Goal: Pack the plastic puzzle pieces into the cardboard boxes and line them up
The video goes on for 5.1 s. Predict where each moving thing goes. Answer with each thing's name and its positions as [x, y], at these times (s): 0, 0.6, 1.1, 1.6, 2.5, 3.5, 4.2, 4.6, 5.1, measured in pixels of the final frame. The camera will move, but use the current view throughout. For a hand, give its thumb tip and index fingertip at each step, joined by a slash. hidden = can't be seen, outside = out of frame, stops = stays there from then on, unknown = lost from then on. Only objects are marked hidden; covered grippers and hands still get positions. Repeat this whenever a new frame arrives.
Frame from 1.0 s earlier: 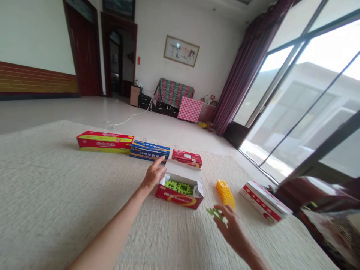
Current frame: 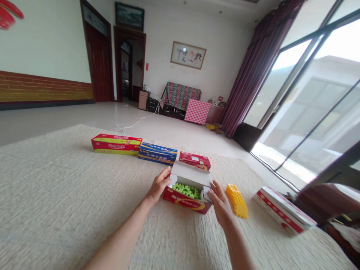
red cardboard box with yellow swoosh: [188, 191] [187, 195] [188, 194] [187, 197] [230, 166] [224, 169] stops
white cardboard box with red stripe: [283, 211] [283, 211] [283, 211] [283, 211] [283, 211] [281, 209] [206, 206] [209, 206] [212, 206]
left hand: [172, 179]/[172, 167] [170, 180]/[175, 172] [173, 178]/[176, 172] [171, 186]/[177, 175] [197, 180]/[198, 175] [198, 182]/[199, 178] [202, 201]/[195, 182] [203, 204]/[194, 182] [206, 208]/[194, 181]
right hand: [210, 188]/[211, 179] [206, 194]/[205, 193] [206, 194]/[204, 190] [202, 202]/[203, 198] [240, 171]/[233, 160] [274, 198]/[275, 185] [217, 217]/[211, 195] [229, 212]/[223, 199] [233, 190]/[226, 186]

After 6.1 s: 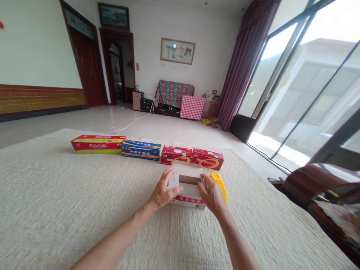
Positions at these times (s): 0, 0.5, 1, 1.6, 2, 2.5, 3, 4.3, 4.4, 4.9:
white cardboard box with red stripe: [187, 188] [185, 185] [185, 184] [184, 186] [184, 185] [184, 185] [183, 182] stops
solid yellow puzzle piece: hidden hidden hidden hidden hidden [224, 205] [229, 190] [172, 191] stops
yellow frame puzzle piece: hidden hidden hidden hidden hidden hidden hidden [225, 201] [225, 204] [230, 190]
left hand: [179, 188]/[175, 170] [159, 176]/[163, 166] [166, 176]/[172, 174] [165, 177]/[171, 174] [166, 178]/[171, 174] [166, 177]/[171, 175] [165, 175]/[171, 171] stops
right hand: [202, 183]/[199, 176] [204, 180]/[207, 172] [202, 185]/[199, 181] [223, 193]/[219, 187] [220, 205]/[216, 191] [226, 208]/[219, 198] [225, 195]/[223, 181] [224, 202]/[221, 193] [224, 205]/[223, 197] [227, 192]/[225, 183]

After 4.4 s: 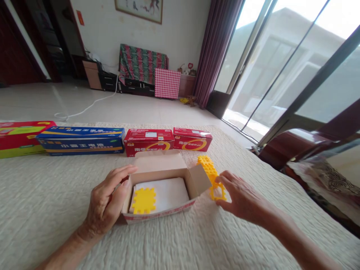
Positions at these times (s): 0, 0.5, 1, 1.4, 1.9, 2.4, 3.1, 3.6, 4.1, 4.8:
white cardboard box with red stripe: [161, 192] [160, 193] [146, 192] [158, 192] stops
yellow frame puzzle piece: [218, 192] [225, 177] [148, 191] [144, 198] stops
yellow frame puzzle piece: hidden hidden hidden hidden [213, 175] [214, 162] [171, 193] stops
right hand: [219, 198]/[216, 187] [225, 185]/[221, 172] [149, 200]/[141, 181] [216, 168]/[211, 162] [216, 176]/[211, 172] [213, 156]/[211, 155] [217, 159]/[214, 162] [217, 185]/[212, 175] [216, 187]/[210, 176] [216, 182]/[210, 173]

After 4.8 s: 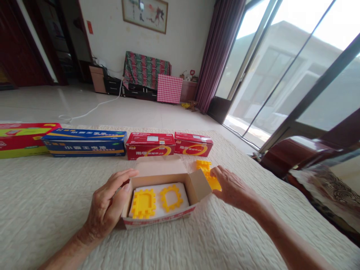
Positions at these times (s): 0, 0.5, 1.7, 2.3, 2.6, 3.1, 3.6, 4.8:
solid yellow puzzle piece: [214, 181] [190, 175] [167, 203] stops
yellow window-grid puzzle piece: hidden hidden [203, 164] [210, 156] [216, 179] [194, 175] [171, 194] [171, 194]
right hand: [216, 188]/[210, 178] [203, 165]/[198, 167] [207, 162]/[199, 160] [211, 162]/[205, 157] [217, 184]/[211, 177] [192, 185]/[189, 172] [219, 169]/[217, 165] [219, 178]/[222, 162]

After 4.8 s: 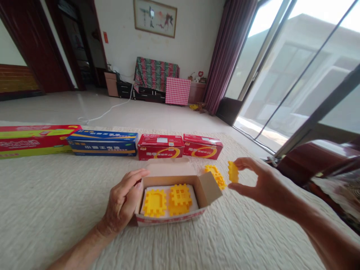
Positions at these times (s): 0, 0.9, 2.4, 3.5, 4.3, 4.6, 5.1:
solid yellow puzzle piece: [233, 173] [154, 200] [154, 200] [154, 200] hidden hidden hidden
yellow frame puzzle piece: hidden hidden hidden [220, 159] [153, 196] stops
solid yellow puzzle piece: hidden hidden hidden hidden hidden [213, 174] [212, 166]
right hand: [230, 182]/[233, 166] [231, 164]/[230, 164] [185, 174]/[196, 167] [218, 166]/[213, 154] [221, 161]/[213, 153] [221, 177]/[209, 167] [216, 174]/[208, 158]

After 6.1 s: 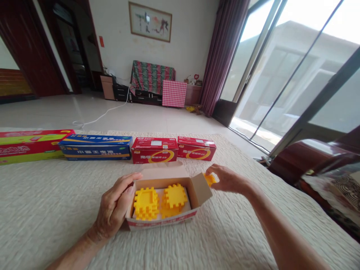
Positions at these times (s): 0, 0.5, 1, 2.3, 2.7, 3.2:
white cardboard box with red stripe: [163, 200] [162, 201] [163, 200] [166, 206] outside outside
yellow frame puzzle piece: [212, 178] [179, 185] [177, 193] [177, 193] hidden hidden
left hand: [131, 187]/[141, 178] [130, 188]/[140, 178] [131, 188]/[140, 178] [133, 195]/[135, 189] outside/[127, 229] outside/[126, 255]
right hand: [214, 184]/[206, 178] [191, 197]/[180, 186] [217, 183]/[206, 172] [199, 203]/[191, 179] outside/[194, 250] [205, 259]/[205, 198]

